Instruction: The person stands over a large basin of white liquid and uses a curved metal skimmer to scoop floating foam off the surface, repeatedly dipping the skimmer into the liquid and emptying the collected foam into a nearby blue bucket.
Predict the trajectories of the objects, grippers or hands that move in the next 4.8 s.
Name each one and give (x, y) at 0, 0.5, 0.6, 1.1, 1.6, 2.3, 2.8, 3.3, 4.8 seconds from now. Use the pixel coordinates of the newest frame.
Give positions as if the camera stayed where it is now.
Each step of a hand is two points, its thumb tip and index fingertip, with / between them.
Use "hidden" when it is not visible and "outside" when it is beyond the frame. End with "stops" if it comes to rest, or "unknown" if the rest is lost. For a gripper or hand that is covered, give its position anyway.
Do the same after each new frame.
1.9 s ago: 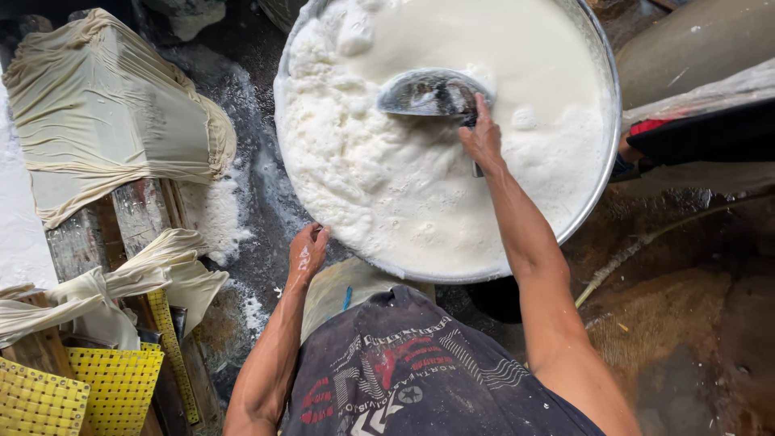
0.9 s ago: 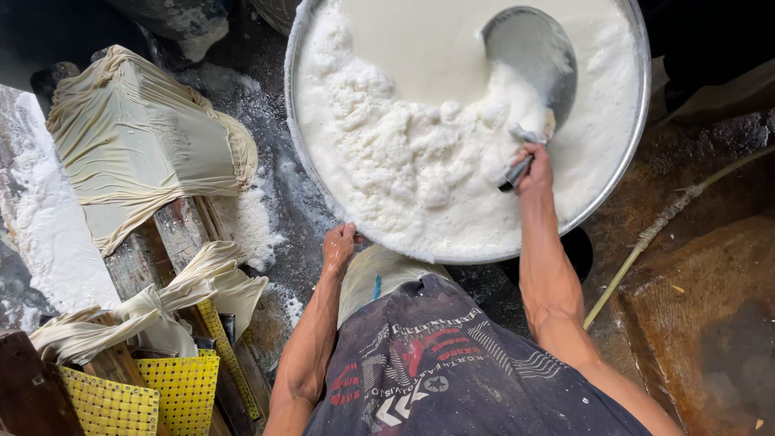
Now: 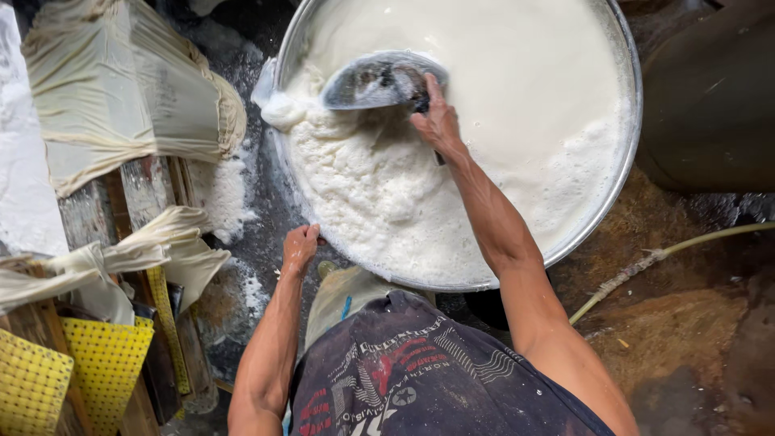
round metal scoop with handle: (385, 82) (493, 138) (515, 155) (536, 160) (470, 44) (412, 87) (518, 153) (531, 161) (421, 114)
left hand: (320, 220)/(324, 233) (329, 223)/(337, 237) (332, 224)/(339, 238) (333, 226)/(339, 240) (325, 229)/(333, 245) (324, 228)/(331, 243) (332, 223)/(338, 237) stops
right hand: (414, 112)/(431, 60) (513, 191)/(545, 151) (525, 214)/(560, 180) (509, 227)/(513, 222) (450, 89)/(453, 91) (439, 120)/(459, 70) (529, 206)/(566, 174) (511, 225)/(515, 222) (443, 152)/(467, 117)

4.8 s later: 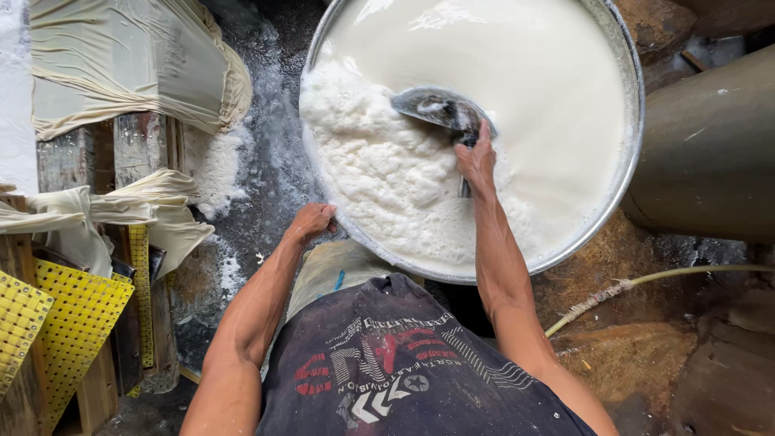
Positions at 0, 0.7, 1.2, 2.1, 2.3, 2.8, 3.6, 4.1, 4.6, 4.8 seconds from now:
round metal scoop with handle: (443, 111) (525, 202) (503, 90) (415, 83) (437, 104) (484, 172) (432, 285) outside outside outside
left hand: (338, 204)/(342, 217) (344, 206)/(346, 220) (336, 206)/(340, 222) (333, 207)/(337, 221) (335, 207)/(340, 219) (345, 206)/(342, 221) (354, 296)/(346, 288) (354, 435)/(376, 416) outside/(363, 429) outside/(362, 424)
right hand: (460, 150)/(485, 122) (502, 259)/(505, 256) (480, 147)/(478, 157) (433, 114)/(459, 68) (448, 133)/(477, 98) (477, 197)/(518, 182) (397, 381)/(446, 373) outside outside outside

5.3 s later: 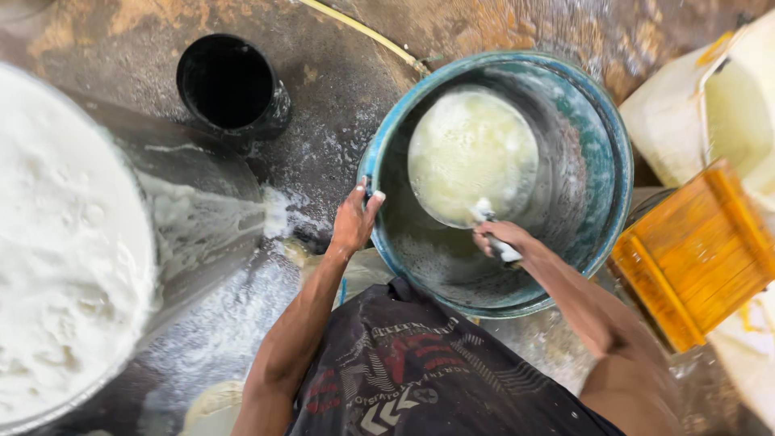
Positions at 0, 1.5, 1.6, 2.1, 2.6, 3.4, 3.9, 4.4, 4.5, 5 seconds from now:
round metal scoop with handle: (473, 157) outside outside (143, 62) (531, 139) (479, 150) (469, 104) (198, 145) (153, 169) (38, 153)
left hand: (375, 195)/(363, 179) outside/(4, 299) outside/(2, 295) (119, 188)/(136, 174) (375, 178)/(356, 151) (375, 184)/(355, 153) (257, 233)/(262, 221) (190, 354)/(186, 355) (180, 366)/(179, 367) (232, 388)/(243, 379)
right hand: (473, 226)/(478, 235) (102, 223)/(104, 229) (91, 218)/(93, 223) (226, 129)/(224, 114) (508, 192)/(509, 198) (458, 202)/(461, 210) (487, 179)/(483, 190) (272, 190)/(278, 198) (229, 202)/(237, 208) (130, 164)/(132, 164)

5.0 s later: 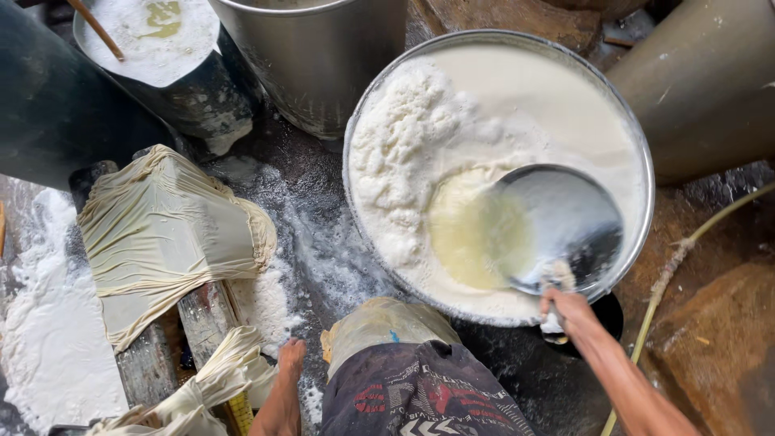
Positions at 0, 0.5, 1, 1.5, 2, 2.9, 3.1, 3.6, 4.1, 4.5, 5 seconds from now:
round metal scoop with handle: (552, 230) (548, 89) (431, 87) (464, 152) (574, 184) (499, 118) (461, 99) (441, 159) (533, 182) (589, 207) (512, 138)
left hand: (307, 331)/(310, 334) (378, 329)/(366, 320) (372, 364)/(355, 362) (396, 307)/(383, 296) (375, 351)/(366, 346) (382, 371)/(372, 367) (390, 391)/(379, 388) (397, 330)/(382, 323) (396, 327)/(383, 318) (373, 371)/(362, 366) (377, 357)/(369, 353)
right hand: (541, 293)/(540, 293) (561, 132)/(567, 128) (454, 113)/(458, 99) (497, 170)/(500, 127) (601, 231)/(631, 197) (504, 159)/(507, 163) (475, 133)/(477, 128) (464, 175)/(462, 132) (566, 213)/(570, 178) (609, 266)/(612, 258) (523, 189)/(526, 196)

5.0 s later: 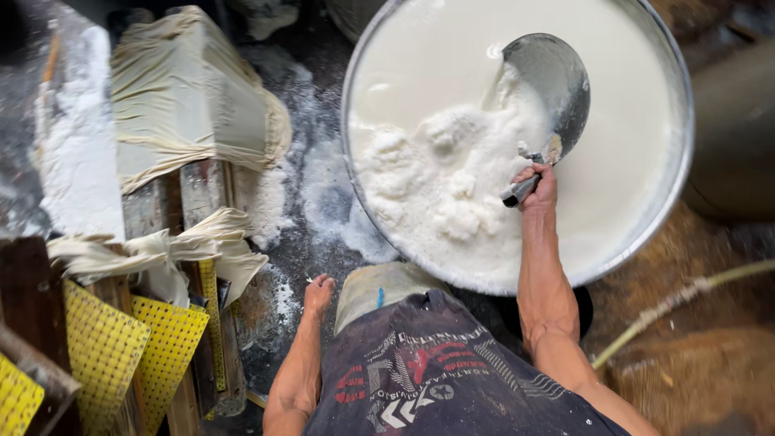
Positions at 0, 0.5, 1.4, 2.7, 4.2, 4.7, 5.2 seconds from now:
round metal scoop with handle: (545, 94) (452, 37) (577, 160) (462, 40) (577, 165) (525, 67) (461, 95)
left hand: (335, 271)/(331, 267) (338, 306)/(328, 302) (343, 269)/(337, 259) (340, 308)/(332, 304) (335, 273)/(328, 266) (377, 253)/(374, 239) (399, 211)/(403, 208)
right hand: (535, 156)/(536, 165) (481, 78)/(483, 59) (593, 209)/(624, 177) (484, 83)/(499, 50) (566, 226)/(568, 220) (524, 124)/(526, 128) (485, 124)/(505, 81)

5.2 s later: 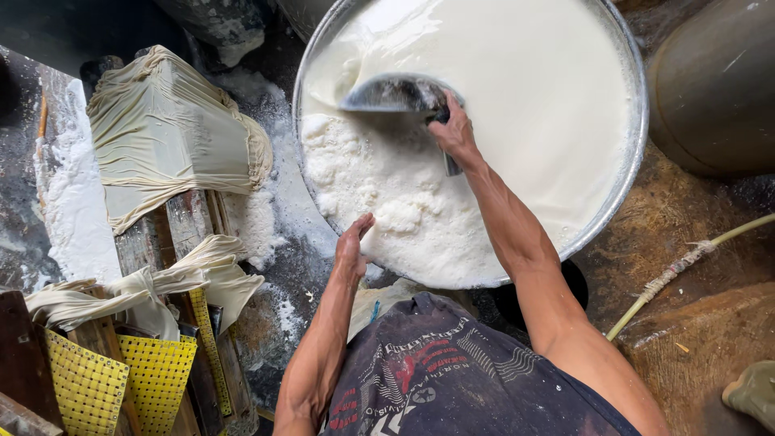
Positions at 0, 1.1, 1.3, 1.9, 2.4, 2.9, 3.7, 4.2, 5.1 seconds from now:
round metal scoop with handle: (402, 96) (533, 158) (509, 119) (396, 36) (409, 116) (481, 168) (493, 330) outside outside
left hand: (363, 217)/(371, 214) (353, 197)/(361, 194) (354, 198)/(364, 195) (343, 211)/(348, 206) (353, 210)/(361, 206) (359, 211)/(374, 210) (411, 341)/(424, 336) outside outside
right hand: (431, 120)/(443, 75) (525, 227)/(534, 218) (505, 180)/(503, 191) (413, 80)/(421, 61) (431, 143)/(449, 100) (481, 190)/(515, 164) outside/(484, 421) outside outside

